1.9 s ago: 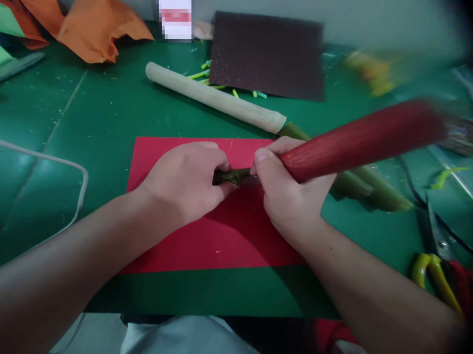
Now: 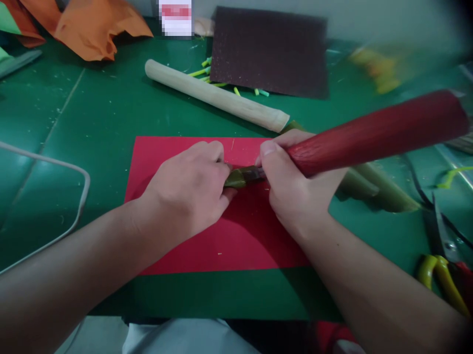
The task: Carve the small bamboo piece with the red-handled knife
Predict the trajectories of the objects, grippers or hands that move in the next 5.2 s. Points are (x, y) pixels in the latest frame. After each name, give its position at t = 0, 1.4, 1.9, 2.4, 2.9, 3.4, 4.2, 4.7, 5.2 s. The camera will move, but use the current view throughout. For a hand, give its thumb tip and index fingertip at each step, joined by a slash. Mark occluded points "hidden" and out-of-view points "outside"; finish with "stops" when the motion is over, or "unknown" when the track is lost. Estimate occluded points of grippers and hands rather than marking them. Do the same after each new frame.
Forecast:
red-handled carving knife: (355, 143) (380, 149) (374, 149) (371, 152) (368, 150) (374, 145) (384, 148) (373, 147) (364, 139)
left hand: (230, 186)/(223, 179) (221, 183)/(226, 175) (229, 187)/(232, 172) (224, 183)/(227, 173) (223, 184)/(226, 175) (225, 181)/(225, 177) (228, 181)/(231, 170) (230, 182)/(233, 167) (228, 184)/(232, 173)
right hand: (263, 143)/(266, 163) (282, 139)/(278, 163) (280, 140)/(278, 163) (273, 140)/(274, 163) (271, 142)/(273, 164) (279, 139)/(278, 159) (280, 135)/(279, 157) (280, 136)/(280, 157) (268, 144)/(273, 159)

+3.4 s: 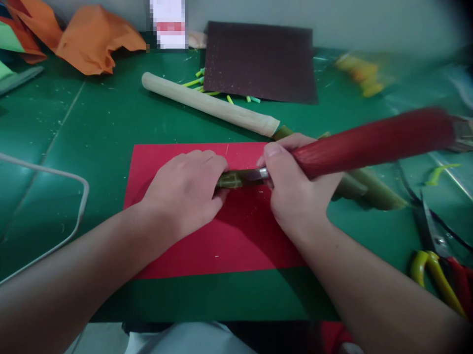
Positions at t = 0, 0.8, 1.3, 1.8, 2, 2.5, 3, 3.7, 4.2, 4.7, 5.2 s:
red-handled carving knife: (349, 148) (357, 152) (349, 150) (340, 144) (336, 145) (335, 145) (335, 147) (339, 148) (342, 153) (339, 157) (339, 165)
left hand: (220, 185)/(220, 181) (223, 185)/(226, 174) (225, 186)/(227, 171) (223, 187)/(227, 177) (222, 187)/(226, 181) (222, 188)/(226, 181) (223, 187)/(224, 180) stops
right hand: (267, 144)/(267, 163) (267, 141)/(268, 162) (267, 141)/(268, 161) (257, 149)/(262, 163) (257, 153)/(263, 166) (257, 153)/(260, 166) (256, 152)/(261, 165) (261, 150)/(265, 165) (263, 150)/(264, 168) (257, 153)/(263, 172) (249, 158)/(253, 178)

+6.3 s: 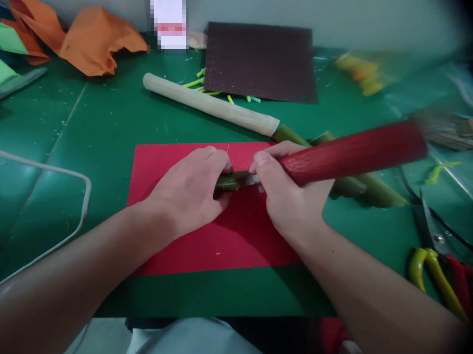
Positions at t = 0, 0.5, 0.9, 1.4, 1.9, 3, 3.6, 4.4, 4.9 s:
red-handled carving knife: (336, 158) (338, 151) (345, 148) (339, 150) (337, 152) (322, 159) (323, 157) (333, 159) (329, 165)
left hand: (223, 188)/(226, 180) (213, 184)/(215, 178) (211, 187)/(216, 180) stops
right hand: (255, 155)/(259, 173) (264, 145)/(263, 160) (268, 147)/(272, 163) (265, 148)/(269, 167) (264, 147)/(269, 166) (248, 157)/(249, 175) (248, 156)/(252, 177) (257, 156)/(260, 174) (256, 156)/(256, 175)

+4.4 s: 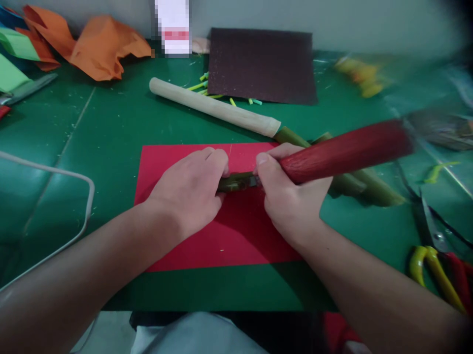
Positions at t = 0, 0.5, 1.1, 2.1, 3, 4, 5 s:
red-handled carving knife: (331, 157) (327, 163) (327, 166) (332, 167) (332, 165) (331, 163) (341, 164)

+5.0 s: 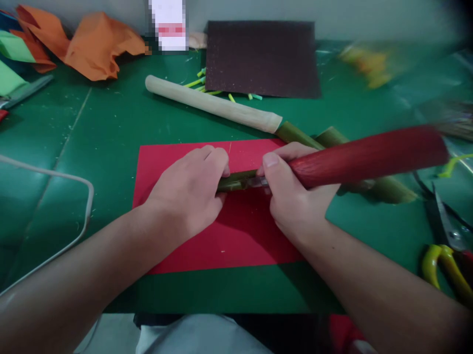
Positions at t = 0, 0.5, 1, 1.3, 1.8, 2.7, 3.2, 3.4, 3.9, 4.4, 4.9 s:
red-handled carving knife: (347, 161) (347, 154) (344, 146) (338, 147) (335, 143) (333, 142) (331, 141) (336, 142) (332, 156) (324, 145) (374, 148)
left hand: (214, 187)/(220, 179) (217, 185)/(218, 177) (217, 183)/(218, 177) (218, 180)/(218, 177) (217, 180)/(218, 175) (217, 181)/(218, 174) (216, 181)/(217, 175) (217, 181)/(218, 175) (217, 182)/(216, 179) (217, 184)/(218, 176) (220, 178)/(219, 173)
right hand: (265, 152)/(264, 173) (265, 145)/(269, 163) (262, 149)/(268, 165) (264, 142)/(266, 160) (261, 143)/(264, 161) (263, 139)/(266, 156) (260, 143)/(264, 161) (264, 139)/(266, 160) (246, 154)/(251, 170) (247, 145)/(251, 162) (293, 126)/(286, 146)

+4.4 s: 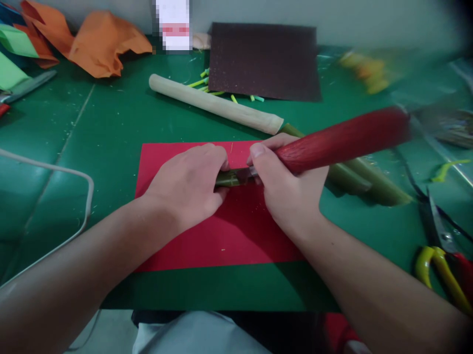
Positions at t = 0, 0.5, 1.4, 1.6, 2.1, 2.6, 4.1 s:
red-handled carving knife: (325, 147) (373, 150) (318, 152) (315, 153) (315, 153) (311, 156) (288, 134)
right hand: (250, 145)/(254, 161) (296, 127)/(288, 146) (246, 148)/(251, 165) (244, 152)/(247, 166) (243, 148)/(249, 164) (242, 151)/(246, 166) (235, 141)/(239, 151)

